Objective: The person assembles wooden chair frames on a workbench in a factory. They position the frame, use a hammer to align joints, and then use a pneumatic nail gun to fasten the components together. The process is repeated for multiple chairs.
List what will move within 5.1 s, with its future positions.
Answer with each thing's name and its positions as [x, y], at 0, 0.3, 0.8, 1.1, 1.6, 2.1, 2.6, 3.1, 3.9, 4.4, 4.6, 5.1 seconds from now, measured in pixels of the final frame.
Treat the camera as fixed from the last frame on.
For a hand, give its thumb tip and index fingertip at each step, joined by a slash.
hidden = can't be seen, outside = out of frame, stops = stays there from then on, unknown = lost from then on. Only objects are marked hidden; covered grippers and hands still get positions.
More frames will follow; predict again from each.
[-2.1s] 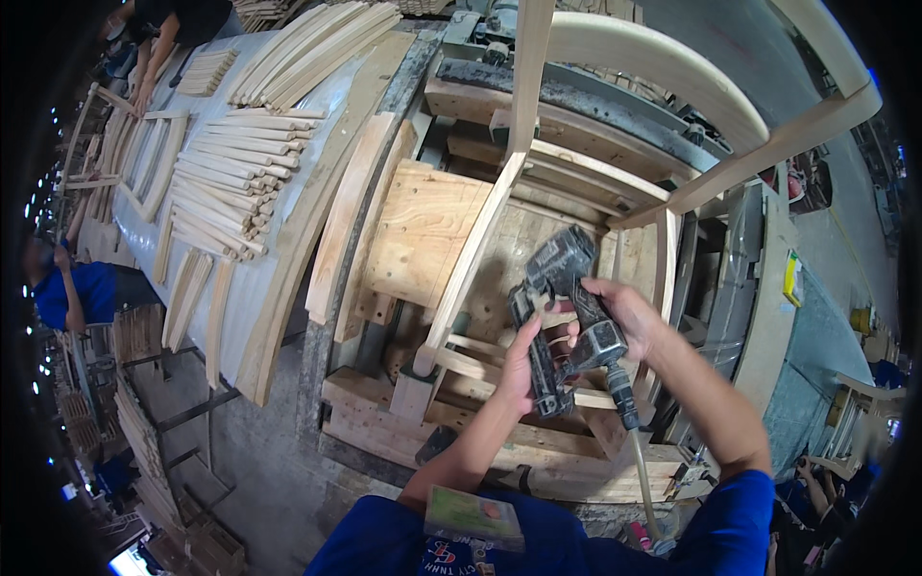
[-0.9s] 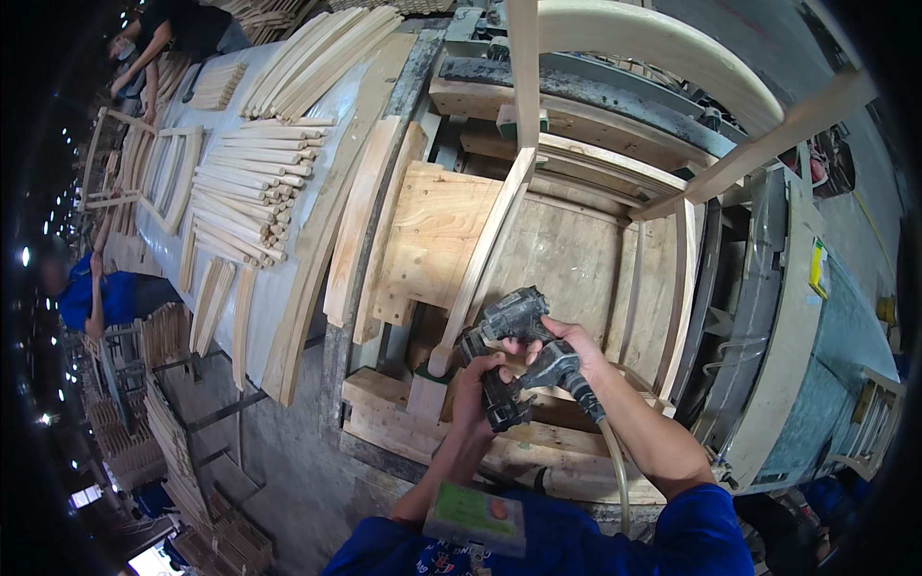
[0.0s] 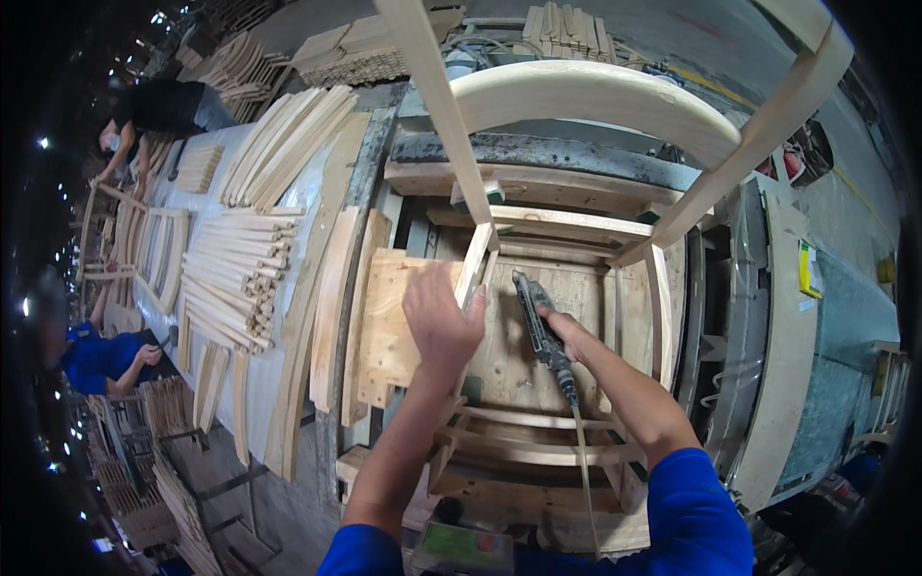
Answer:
pneumatic nail gun: [540, 328] [521, 307] [515, 303] [520, 314] [570, 348] [776, 450] [847, 467] [784, 462] [787, 470] [819, 529] [803, 532] [773, 563]
strip of nails: [805, 305] [805, 305] [805, 305] [805, 305] [805, 305] [805, 305] [805, 305] [805, 305] [777, 343] [666, 446] [621, 508] [565, 531]
left hand: [481, 295]/[455, 275] [474, 290]/[446, 255] [473, 290]/[446, 255] [473, 290]/[447, 257] [521, 342]/[505, 318] [701, 502]/[708, 486] [756, 490]/[756, 476] [792, 311]/[788, 293] [757, 348]/[757, 346] [635, 451]/[633, 438] [599, 504]/[598, 491] [546, 526]/[543, 513]
right hand: [533, 304]/[528, 326] [516, 290]/[508, 306] [509, 282]/[505, 299] [516, 294]/[517, 313] [583, 336]/[588, 337] [798, 450]/[793, 441] [861, 464]/[862, 461] [786, 464]/[794, 466] [784, 467]/[785, 462] unknown

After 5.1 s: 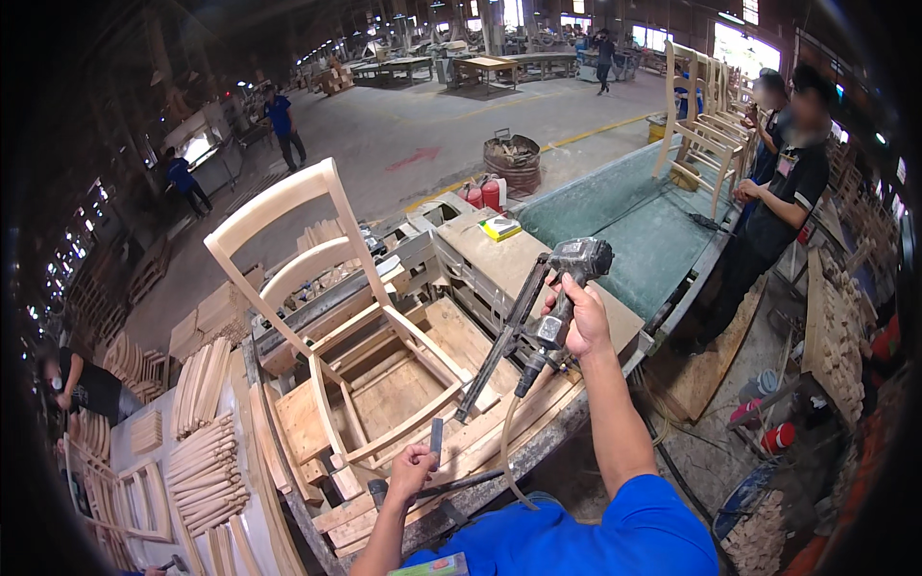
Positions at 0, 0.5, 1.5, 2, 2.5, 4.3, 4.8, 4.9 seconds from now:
pneumatic nail gun: [552, 302] [550, 325] [522, 333] [502, 336] [466, 333] [394, 430] [411, 381] [407, 380]
strip of nails: [436, 439] [445, 429] [463, 345] [447, 337] [432, 329] hidden hidden hidden
left hand: [436, 454]/[431, 452] [445, 442]/[441, 442] [464, 370]/[462, 373] [474, 355]/[468, 364] [446, 342]/[456, 352] [371, 424]/[384, 426] [386, 381]/[400, 385] [378, 376]/[391, 379]
right hand: [568, 274]/[556, 279] [566, 296]/[549, 302] [531, 319]/[520, 320] [517, 313]/[494, 320] [489, 298]/[464, 306] [437, 481]/[393, 450] [417, 346]/[407, 372] [408, 346]/[403, 371]

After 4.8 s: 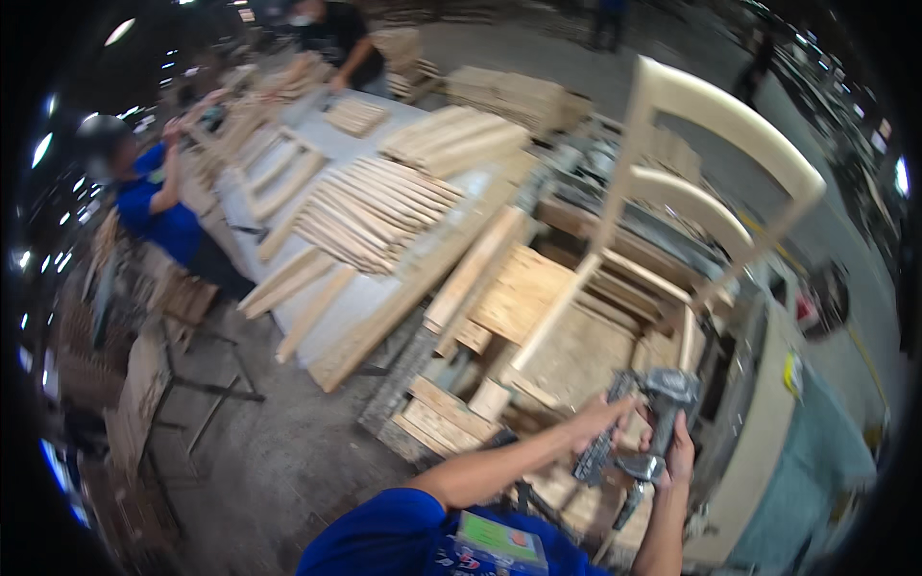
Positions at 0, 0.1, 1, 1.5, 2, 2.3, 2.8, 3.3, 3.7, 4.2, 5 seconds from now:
pneumatic nail gun: [645, 422] [642, 413] [598, 350] [574, 336] [569, 336] [574, 348] [532, 386] [533, 387] [590, 375] [620, 363] [592, 369]
left hand: [637, 399]/[635, 411] [636, 383]/[636, 394] [575, 292]/[553, 263] [569, 296]/[552, 266] stops
right hand: [684, 410]/[651, 408] [679, 395]/[648, 397] [596, 330]/[587, 343] [573, 319]/[564, 329] [569, 324]/[560, 331] [576, 331]/[570, 349] [532, 372]/[538, 377] [530, 379]/[535, 378] [594, 361]/[581, 369] [628, 355]/[611, 358] [597, 359]/[605, 365]

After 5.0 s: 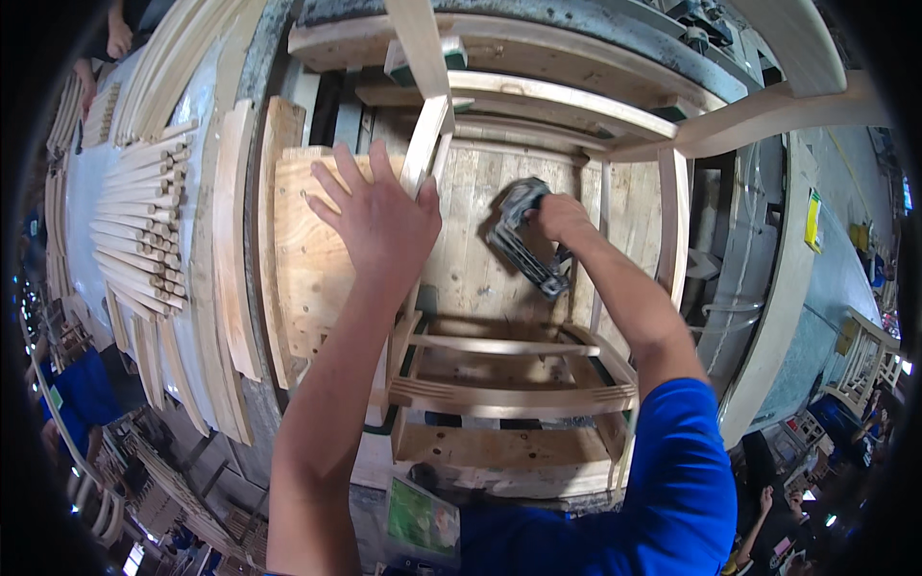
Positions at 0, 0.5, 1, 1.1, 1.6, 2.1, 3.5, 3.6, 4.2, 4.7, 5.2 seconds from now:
pneumatic nail gun: [529, 233] [571, 267] [562, 269] [560, 268] [576, 291] [655, 430] [470, 379] [466, 380] [561, 419] [775, 386] [765, 381]
right hand: [532, 218]/[546, 218] [548, 294]/[547, 289] [513, 283]/[508, 275] [511, 281]/[506, 273] [583, 276]/[581, 265] [666, 435]/[672, 401] [500, 324]/[479, 343] [500, 329]/[479, 346] [602, 390]/[568, 403] [762, 406]/[790, 382] [753, 392]/[779, 377]

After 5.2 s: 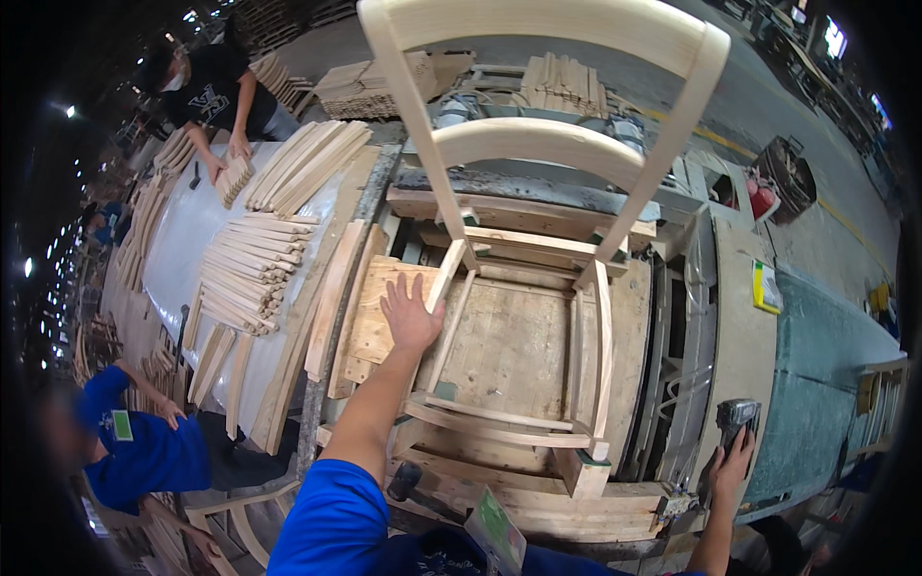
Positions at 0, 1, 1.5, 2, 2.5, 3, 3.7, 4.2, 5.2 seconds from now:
wooden chair frame: [530, 255] [530, 255] [526, 246] [570, 226] [693, 468] hidden hidden hidden hidden
left hand: [442, 303]/[417, 273] [445, 304]/[420, 275] [434, 314]/[429, 283] [450, 316]/[443, 274] [302, 369]/[391, 365] unknown
right hand: [727, 448]/[749, 424] [688, 447]/[701, 433] [600, 356]/[603, 356] [672, 378]/[678, 383] unknown

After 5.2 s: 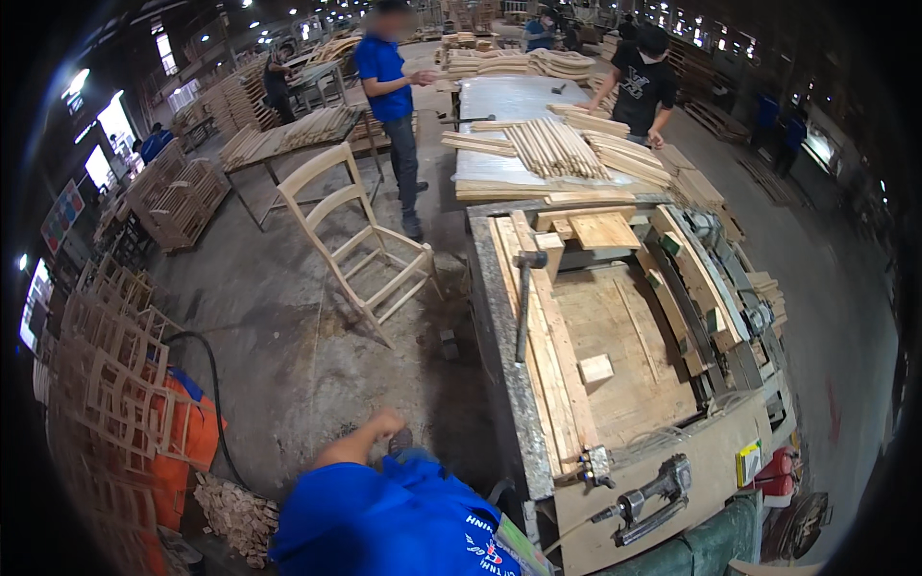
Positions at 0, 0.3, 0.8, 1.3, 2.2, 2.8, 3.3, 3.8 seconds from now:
wooden chair frame: [357, 248] [357, 248] [357, 248] [357, 248] [360, 240] [361, 222] [332, 155] [329, 79]
left hand: [414, 420]/[403, 432] [378, 428]/[372, 436] [308, 378]/[307, 386] [309, 350]/[311, 360] [306, 203]/[295, 204] [341, 151]/[340, 149] [273, 77]/[274, 71] [208, 73]/[222, 52]
right hand: outside [702, 574]/[706, 572] [437, 396]/[445, 388] [345, 317]/[344, 317] [395, 298]/[407, 309] [369, 333]/[370, 342] [367, 227]/[364, 240] [357, 151]/[358, 158]

